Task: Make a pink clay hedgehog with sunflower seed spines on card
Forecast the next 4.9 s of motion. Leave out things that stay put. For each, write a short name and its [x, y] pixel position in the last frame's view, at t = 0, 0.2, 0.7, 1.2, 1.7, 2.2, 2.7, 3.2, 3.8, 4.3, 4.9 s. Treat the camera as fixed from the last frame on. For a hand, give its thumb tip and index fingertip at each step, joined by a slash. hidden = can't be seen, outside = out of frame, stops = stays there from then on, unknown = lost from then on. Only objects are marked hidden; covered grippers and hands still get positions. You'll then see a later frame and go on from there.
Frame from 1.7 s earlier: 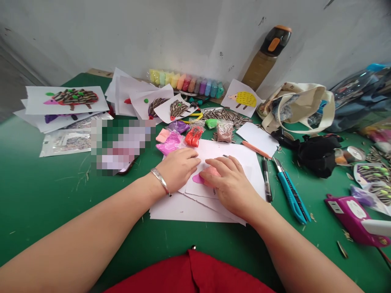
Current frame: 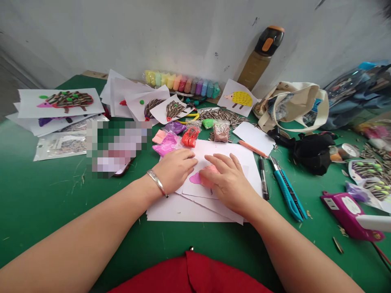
right hand: [219, 179]/[203, 176] [219, 180]/[203, 177] [215, 179]/[202, 177] [213, 178]/[202, 176] [217, 179]/[201, 177] [222, 176]/[203, 170] [226, 174]/[207, 167] [226, 183]/[202, 180] [222, 186]/[201, 180] [209, 193]/[195, 188] [201, 197]/[192, 189]

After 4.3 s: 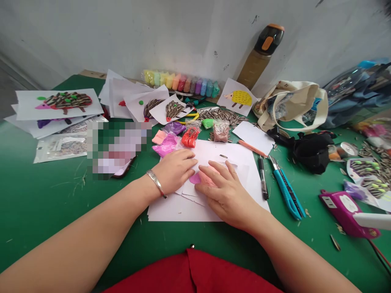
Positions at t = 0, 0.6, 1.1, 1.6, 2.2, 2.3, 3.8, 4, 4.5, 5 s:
dark sunflower seed: [224, 156] [224, 156] [224, 156] [224, 156] [224, 156] [224, 156] [223, 156] [223, 154] [195, 174] [196, 173]
right hand: [209, 193]/[194, 189] [201, 197]/[192, 189] [211, 186]/[203, 178] [201, 183]/[194, 175] [198, 186]/[192, 180] [198, 187]/[192, 181] [227, 155]/[222, 159] [227, 153]/[223, 157] [200, 172]/[199, 178] [200, 170]/[201, 176]

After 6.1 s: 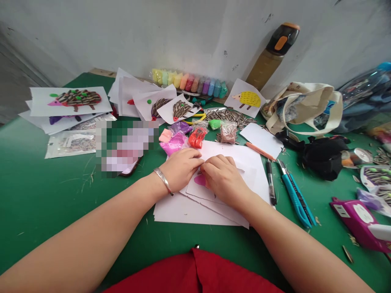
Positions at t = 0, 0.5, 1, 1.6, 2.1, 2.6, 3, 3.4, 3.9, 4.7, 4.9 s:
dark sunflower seed: hidden hidden hidden hidden [196, 182] [196, 184] [201, 184] [204, 186] [206, 185] [200, 183] [201, 184]
right hand: [205, 172]/[206, 176] [204, 174]/[203, 178] [204, 174]/[201, 179] [202, 175]/[200, 180] [205, 183]/[202, 188] [204, 184]/[204, 192] [207, 184]/[205, 190] [210, 184]/[208, 190] [214, 183]/[210, 188] [207, 183]/[204, 187] [208, 183]/[204, 188]

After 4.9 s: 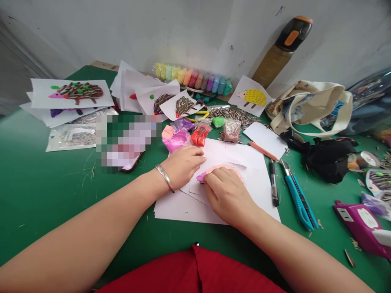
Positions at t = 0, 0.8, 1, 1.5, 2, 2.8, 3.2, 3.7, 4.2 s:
dark sunflower seed: [202, 182] [201, 181] [203, 181] [207, 173] [219, 160] stops
left hand: [201, 164]/[205, 165] [201, 164]/[206, 166] [201, 164]/[206, 165] [201, 163]/[206, 166] [206, 178]/[206, 165] [209, 177]/[210, 161] [211, 175]/[210, 159] [210, 168]/[209, 159] [208, 168]/[209, 157]
right hand: [209, 181]/[205, 187] [209, 181]/[204, 186] [210, 180]/[204, 186] [212, 174]/[211, 180] [227, 160]/[222, 162] stops

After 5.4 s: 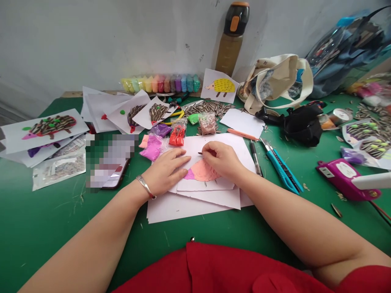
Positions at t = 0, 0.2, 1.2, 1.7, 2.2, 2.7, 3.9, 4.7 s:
dark sunflower seed: [200, 153] [200, 154] [200, 153] [199, 153] hidden hidden hidden [195, 163]
right hand: [207, 153]/[203, 156] [207, 153]/[203, 156] [207, 153]/[203, 156] [206, 153]/[202, 157] [193, 174]/[189, 177] [189, 176]/[191, 180] [194, 170]/[193, 175] [201, 161]/[197, 164]

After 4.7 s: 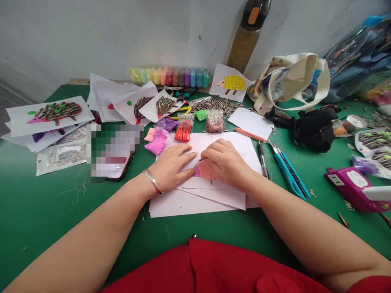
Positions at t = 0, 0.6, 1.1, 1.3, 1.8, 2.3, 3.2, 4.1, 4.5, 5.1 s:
dark sunflower seed: [201, 160] [202, 158] [198, 165] [196, 167] [192, 175] [194, 182] [194, 178] [196, 177] stops
left hand: [196, 170]/[200, 157] [196, 165]/[198, 160] [191, 164]/[197, 161] [192, 165]/[197, 161] [192, 166]/[197, 158] [191, 167]/[196, 159] [191, 167]/[197, 159] [191, 167]/[197, 158] [191, 164]/[197, 157] [189, 164]/[196, 156]
right hand: [207, 158]/[203, 161] [209, 156]/[204, 159] [199, 170]/[196, 177] [199, 171]/[198, 178] [199, 173]/[194, 177] [201, 182]/[194, 185] [199, 177]/[195, 182] [203, 177]/[198, 180] [203, 175]/[197, 178] [202, 173]/[197, 177]

